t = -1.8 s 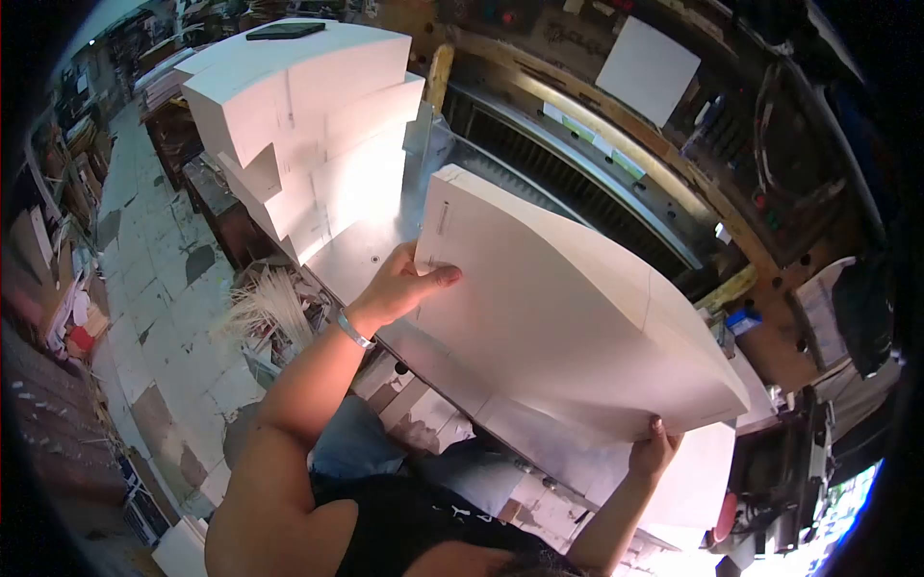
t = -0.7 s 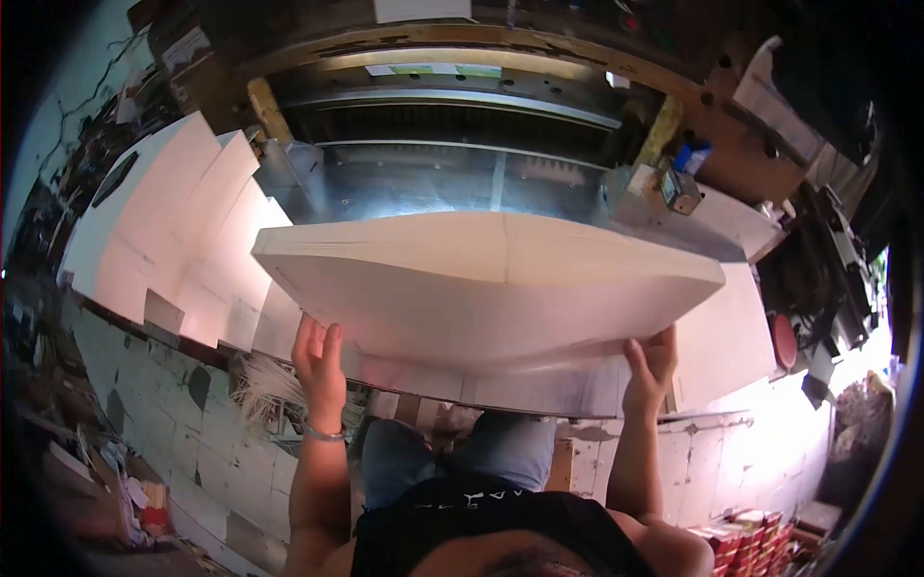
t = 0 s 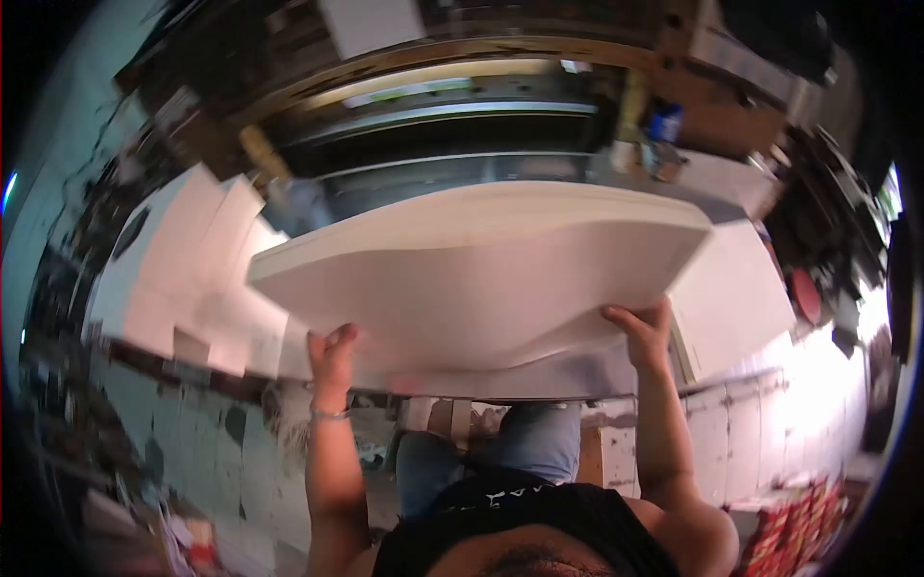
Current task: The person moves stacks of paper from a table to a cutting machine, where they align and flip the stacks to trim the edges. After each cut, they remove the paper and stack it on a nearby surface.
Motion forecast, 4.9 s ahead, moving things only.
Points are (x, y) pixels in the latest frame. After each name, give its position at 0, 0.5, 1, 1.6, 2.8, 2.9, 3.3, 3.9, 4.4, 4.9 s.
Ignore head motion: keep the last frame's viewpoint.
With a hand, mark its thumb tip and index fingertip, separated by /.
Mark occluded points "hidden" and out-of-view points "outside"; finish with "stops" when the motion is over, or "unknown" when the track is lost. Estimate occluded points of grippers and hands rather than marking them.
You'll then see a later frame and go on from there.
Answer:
stack of printed white paper: (479, 284) (463, 282) (402, 309) (377, 301) (465, 246) (463, 249) (479, 245) (478, 262) (486, 241) (523, 255)
left hand: (352, 327)/(339, 302) (357, 332)/(353, 312) (363, 330)/(360, 314) (371, 359)/(308, 345) (366, 298)/(360, 270) (370, 300)/(367, 278) (375, 314)/(368, 289) (373, 306)/(380, 277) (370, 300)/(374, 270) (398, 335)/(399, 308)
right hand: (604, 312)/(613, 292) (650, 266)/(651, 180) (395, 269)/(355, 229) (406, 248)/(405, 133) (582, 283)/(582, 249) (582, 285)/(581, 263) (584, 309)/(590, 276) (598, 324)/(607, 284) (610, 329)/(626, 295) (614, 343)/(645, 279)

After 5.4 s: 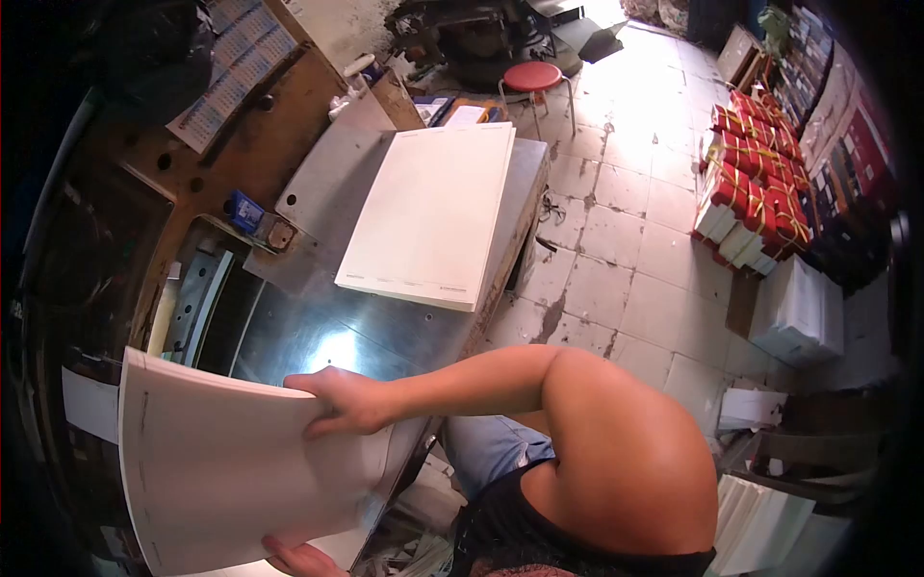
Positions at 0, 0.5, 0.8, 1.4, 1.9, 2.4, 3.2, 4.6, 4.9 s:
stack of printed white paper: (245, 464) (237, 460) (236, 461) (245, 453) (251, 463) (232, 479) (224, 497) (233, 460) (237, 440)
left hand: (261, 542)/(252, 522) (262, 539)/(254, 521) (263, 538)/(255, 521) (268, 538)/(260, 517) (265, 537)/(259, 518) (295, 522)/(293, 514) outside (211, 425)/(185, 418) (253, 450)/(280, 439)
right hand: (312, 437)/(297, 406) (311, 433)/(297, 400) (309, 435)/(297, 403) (278, 422)/(249, 378) (172, 425)/(139, 406) (178, 427)/(127, 408) (281, 303)/(239, 220) (262, 405)/(268, 399) (245, 402)/(254, 398)

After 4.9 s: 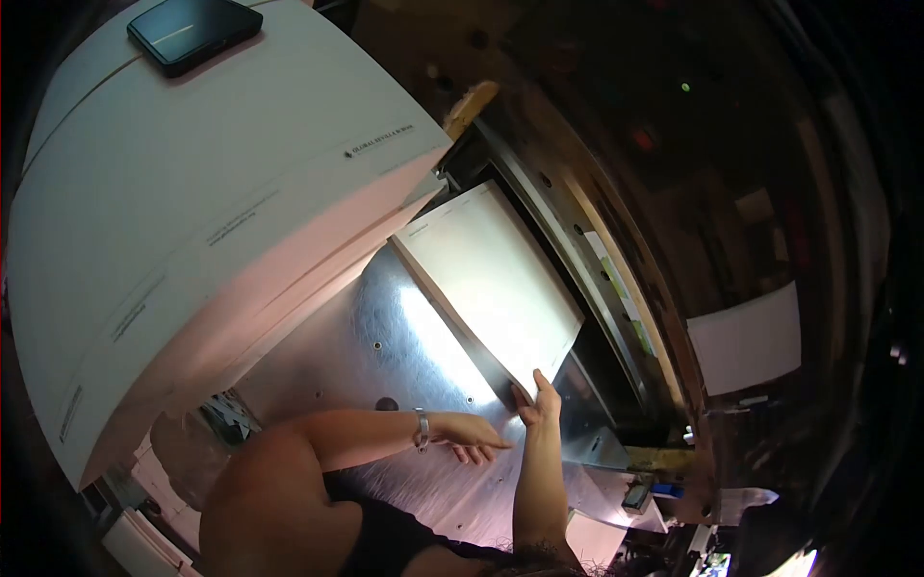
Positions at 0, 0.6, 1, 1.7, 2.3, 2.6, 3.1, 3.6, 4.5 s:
left hand: (510, 441)/(497, 451) (429, 236)/(394, 213) (426, 250)/(392, 217) (425, 249)/(399, 215) (428, 253)/(404, 220) (432, 252)/(407, 221) (428, 249)/(405, 219) (431, 250)/(412, 220) (424, 251)/(403, 221)
right hand: (537, 370)/(531, 369) (555, 357)/(537, 349) (539, 369)/(541, 351) (536, 368)/(541, 351) (534, 367)/(543, 349) (537, 365)/(552, 347) (502, 387)/(568, 342) stops

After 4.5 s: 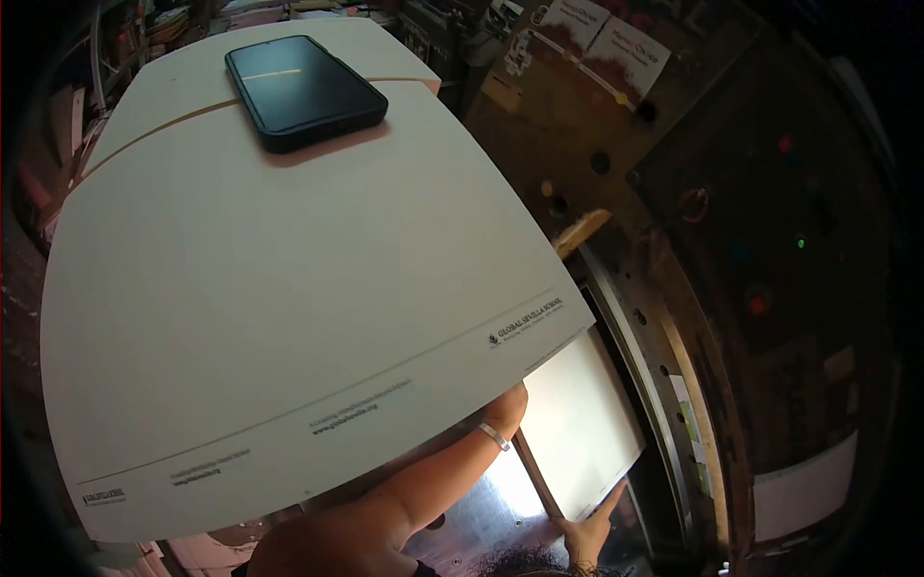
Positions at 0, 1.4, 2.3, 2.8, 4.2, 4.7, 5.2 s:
stack of printed white paper: (580, 415) (576, 407) (568, 402) (568, 409) (587, 436) (595, 443) (594, 443)
left hand: (509, 376)/(494, 341) (508, 372)/(482, 337) (557, 483)/(535, 439) (561, 482)/(542, 440) (549, 469)/(541, 440) (556, 460)/(543, 470) (559, 464)/(555, 455)
right hand: (556, 515)/(628, 481) (559, 512)/(630, 482) (561, 514)/(627, 480) (613, 504)/(644, 503) (632, 521)/(613, 510) (619, 524)/(619, 513) (619, 521)/(620, 510)

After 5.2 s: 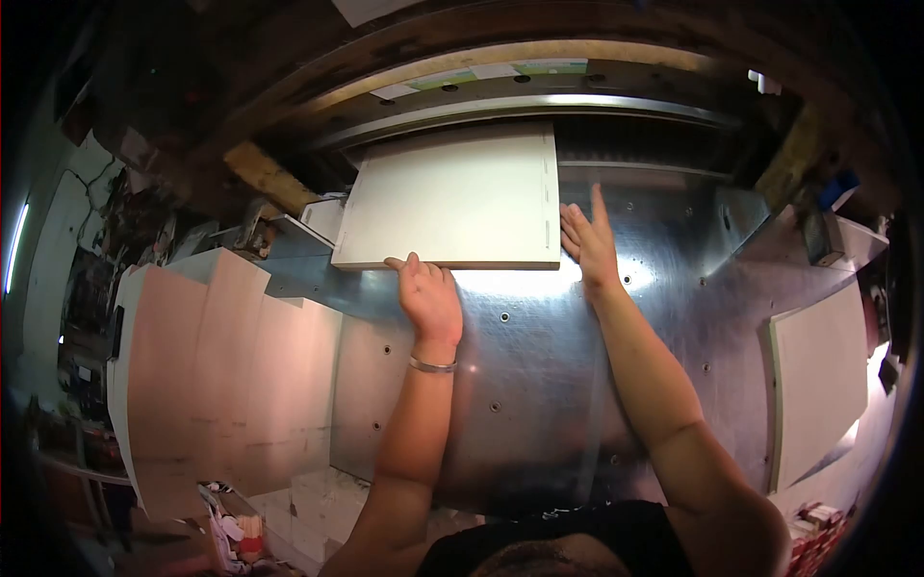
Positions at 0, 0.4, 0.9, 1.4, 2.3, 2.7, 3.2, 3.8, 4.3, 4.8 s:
stack of printed white paper: (820, 378) (820, 378) (820, 378) (820, 378) (820, 378) (833, 442) (832, 462) hidden (794, 448) (650, 472)
left hand: (405, 256)/(411, 251) (403, 261)/(410, 251) (395, 249)/(408, 231) (457, 215)/(418, 196) unknown
right hand: (572, 205)/(593, 192) (569, 207)/(589, 193) (559, 202)/(588, 189) (558, 205)/(587, 190) (763, 487)/(796, 458) (758, 499)/(779, 483) (773, 512)/(784, 505) unknown

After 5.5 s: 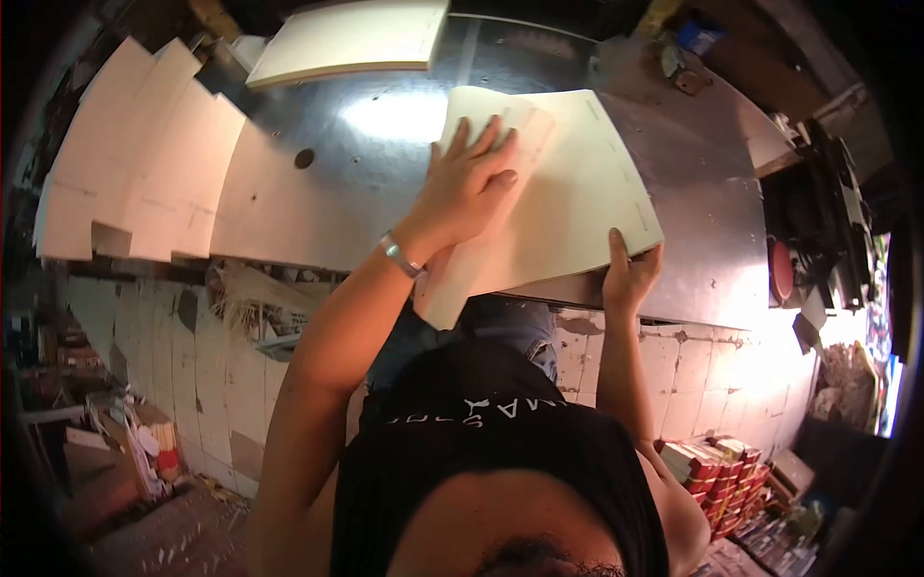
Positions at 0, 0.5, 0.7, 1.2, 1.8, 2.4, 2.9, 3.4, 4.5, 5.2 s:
stack of printed white paper: (531, 202) (469, 196) (458, 195) (456, 194) (460, 200) (511, 199) (501, 194) (495, 196) (549, 235) (607, 250)
left hand: (510, 177)/(509, 133) (323, 164)/(359, 156) (321, 167)/(358, 161) (320, 169)/(356, 160) (345, 174)/(363, 135) unknown
right hand: (617, 229)/(633, 226) (563, 252)/(588, 236) (547, 252)/(571, 239) (548, 247)/(576, 240) (557, 249)/(576, 228) (548, 242)/(573, 230) (566, 237)/(590, 226) (610, 217)/(628, 197) (578, 381)/(565, 359) (675, 339)/(689, 314)

